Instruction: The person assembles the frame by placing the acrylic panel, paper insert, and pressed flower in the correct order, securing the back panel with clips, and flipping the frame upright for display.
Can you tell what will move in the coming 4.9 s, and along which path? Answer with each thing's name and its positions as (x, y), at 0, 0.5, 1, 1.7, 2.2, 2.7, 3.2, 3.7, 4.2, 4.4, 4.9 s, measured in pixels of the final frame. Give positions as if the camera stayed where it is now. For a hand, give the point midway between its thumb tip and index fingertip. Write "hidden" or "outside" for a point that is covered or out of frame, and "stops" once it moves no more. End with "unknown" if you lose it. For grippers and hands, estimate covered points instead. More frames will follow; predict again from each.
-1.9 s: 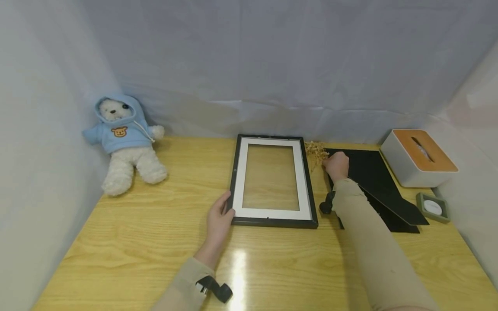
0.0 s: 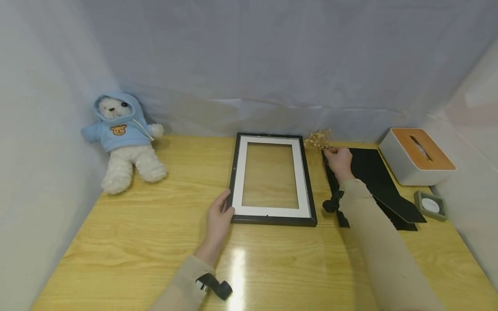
dried flower bunch: (319, 139) (322, 136) (317, 147) (315, 149) (314, 148) (317, 145) (317, 145) (315, 150) stops
right hand: (317, 152) (319, 149) (315, 159) (314, 163) (316, 162) (316, 160) (315, 157) (312, 162) (307, 161) stops

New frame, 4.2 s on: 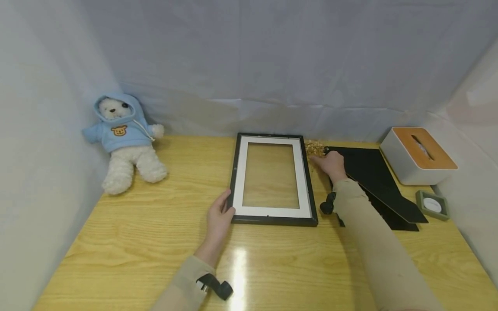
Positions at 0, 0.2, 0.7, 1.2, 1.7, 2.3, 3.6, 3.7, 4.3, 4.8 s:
dried flower bunch: (314, 149) (314, 149) (315, 149) (314, 149) (316, 149) (306, 143) (268, 162) stops
right hand: (308, 161) (305, 162) (308, 162) (311, 162) (315, 162) (301, 159) (265, 176) (264, 176) (275, 171) (305, 144)

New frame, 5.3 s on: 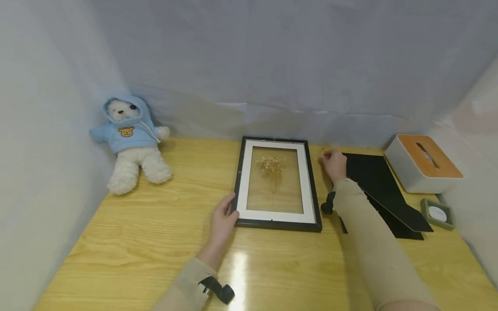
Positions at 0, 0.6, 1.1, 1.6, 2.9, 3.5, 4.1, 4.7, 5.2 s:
tiny dried flower sprig: (324, 152) (324, 151) (313, 154) (301, 156) (285, 172) hidden hidden hidden hidden
right hand: (313, 156) (314, 156) (315, 157) (299, 166) (282, 184) (312, 194) (367, 196) stops

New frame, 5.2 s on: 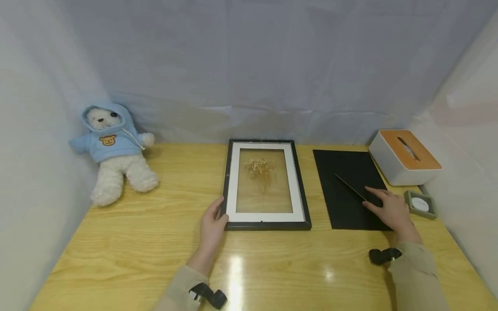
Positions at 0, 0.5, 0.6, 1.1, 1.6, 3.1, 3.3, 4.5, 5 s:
black back panel with stand: (356, 187) (356, 187) (357, 185) (350, 179) (338, 175) (305, 173) (294, 170) (271, 176) (267, 175)
right hand: (354, 193) (355, 193) (355, 193) (355, 188) (347, 185) (317, 188) (316, 185) (298, 184) (292, 183)

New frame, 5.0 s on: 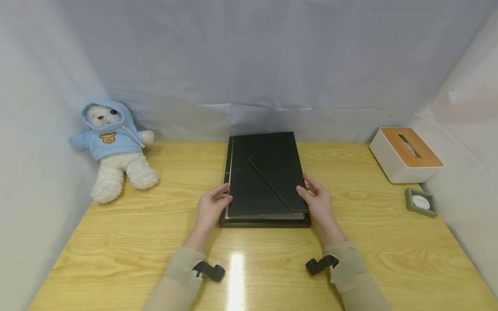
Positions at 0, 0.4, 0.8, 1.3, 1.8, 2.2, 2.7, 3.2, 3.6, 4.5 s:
right hand: (292, 180) (291, 180) (289, 181) (287, 183) (283, 186) (283, 183) (280, 186) (280, 187) (280, 188) (290, 191)

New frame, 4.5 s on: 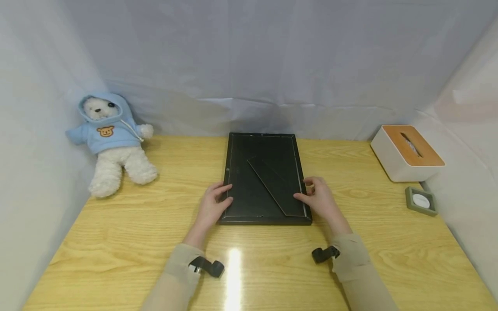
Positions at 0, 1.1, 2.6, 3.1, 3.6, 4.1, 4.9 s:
left hand: (226, 190) (227, 189) (226, 185) (225, 170) (228, 162) stops

